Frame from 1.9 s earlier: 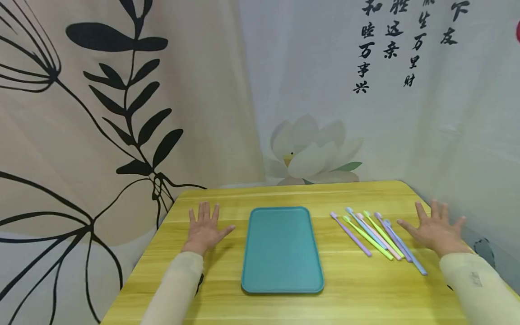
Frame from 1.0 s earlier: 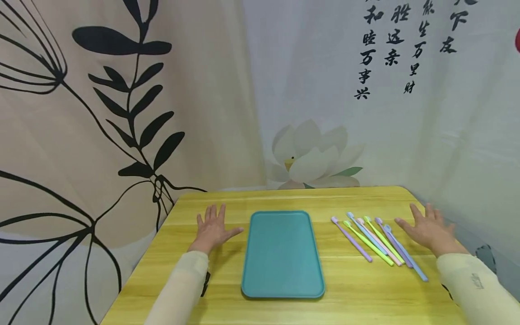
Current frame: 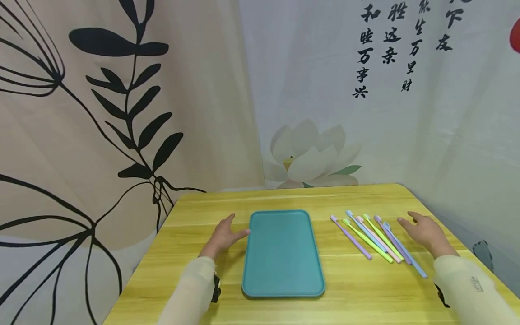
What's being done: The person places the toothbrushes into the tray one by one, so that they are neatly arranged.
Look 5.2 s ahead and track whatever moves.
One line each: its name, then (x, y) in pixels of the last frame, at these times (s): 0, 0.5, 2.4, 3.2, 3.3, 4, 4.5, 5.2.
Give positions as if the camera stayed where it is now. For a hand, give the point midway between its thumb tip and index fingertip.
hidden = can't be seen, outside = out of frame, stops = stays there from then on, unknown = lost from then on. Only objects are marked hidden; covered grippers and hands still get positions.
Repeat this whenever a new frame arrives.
light blue toothbrush: (406, 252) (406, 252) (406, 252) (406, 249) (406, 249) (407, 248) (409, 246) (383, 223)
left hand: (237, 222) (239, 227) (245, 244) stops
right hand: (400, 215) (401, 221) (399, 238) (395, 241) (396, 240) (398, 242) (401, 238) (376, 215)

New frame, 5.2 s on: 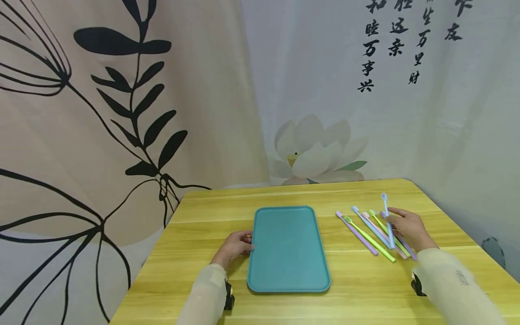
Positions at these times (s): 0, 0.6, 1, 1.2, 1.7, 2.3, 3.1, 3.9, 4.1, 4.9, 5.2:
light blue toothbrush: (388, 221) (358, 217) (346, 219) (340, 218) (322, 218) (305, 222) (284, 229) (270, 237) (269, 237) (262, 244) (261, 244)
right hand: (382, 213) (352, 209) (339, 208) (333, 209) (317, 210) (300, 214) (280, 221) (266, 230) (264, 231) (257, 238) (256, 240)

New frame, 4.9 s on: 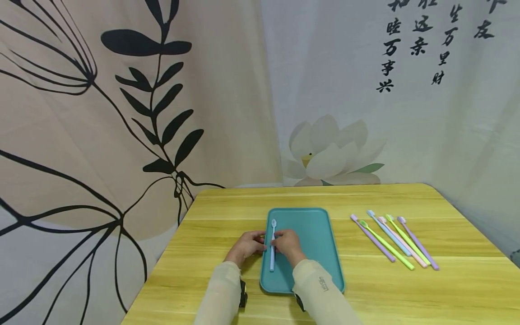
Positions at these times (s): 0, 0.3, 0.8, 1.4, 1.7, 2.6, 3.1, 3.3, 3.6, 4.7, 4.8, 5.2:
right hand: (268, 239) (267, 240) (267, 240) (267, 239) (268, 240) (283, 232) (301, 226) (309, 224) (332, 218) (403, 223) (407, 224) (416, 234)

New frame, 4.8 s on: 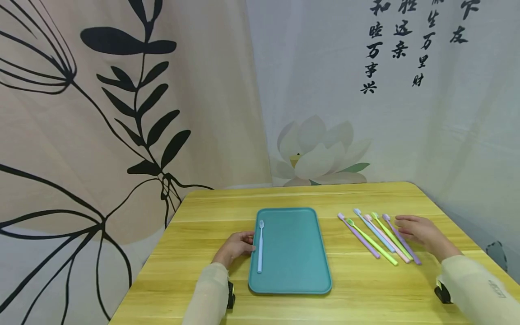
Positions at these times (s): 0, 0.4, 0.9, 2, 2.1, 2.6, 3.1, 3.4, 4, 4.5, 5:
purple toothbrush: (403, 240) (403, 240) (402, 240) (405, 237) (406, 237) (407, 234) (400, 225) (399, 218) (389, 209) (376, 206) (357, 207)
right hand: (391, 221) (400, 230) (395, 231) (395, 232) (396, 231) (399, 227) (393, 219) (392, 212) (381, 203) (369, 201) (349, 201)

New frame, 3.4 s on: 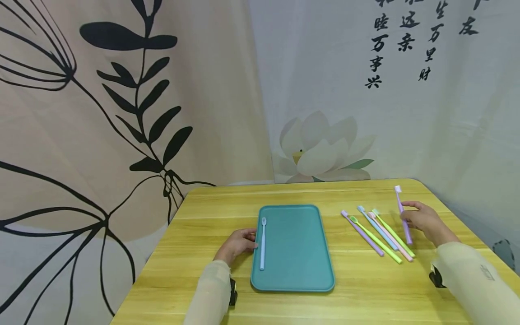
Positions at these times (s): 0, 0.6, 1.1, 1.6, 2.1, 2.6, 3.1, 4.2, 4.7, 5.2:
purple toothbrush: (404, 216) (394, 207) (380, 204) (360, 205) (347, 207) (333, 208) (318, 214) (284, 233) (278, 239) (275, 242)
right hand: (397, 210) (385, 200) (373, 198) (352, 198) (339, 200) (326, 203) (312, 209) (279, 227) (272, 235) (270, 236)

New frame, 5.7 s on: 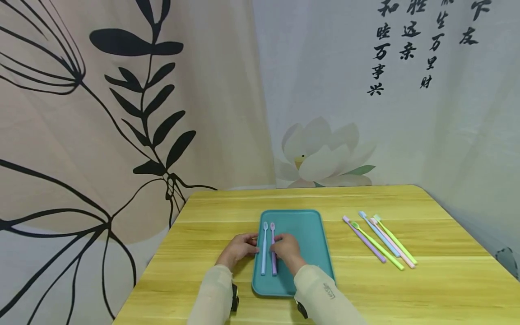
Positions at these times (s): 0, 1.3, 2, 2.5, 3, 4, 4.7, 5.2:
right hand: (268, 245) (267, 243) (271, 242) (280, 237) (296, 226) (349, 218) (378, 219) (394, 226)

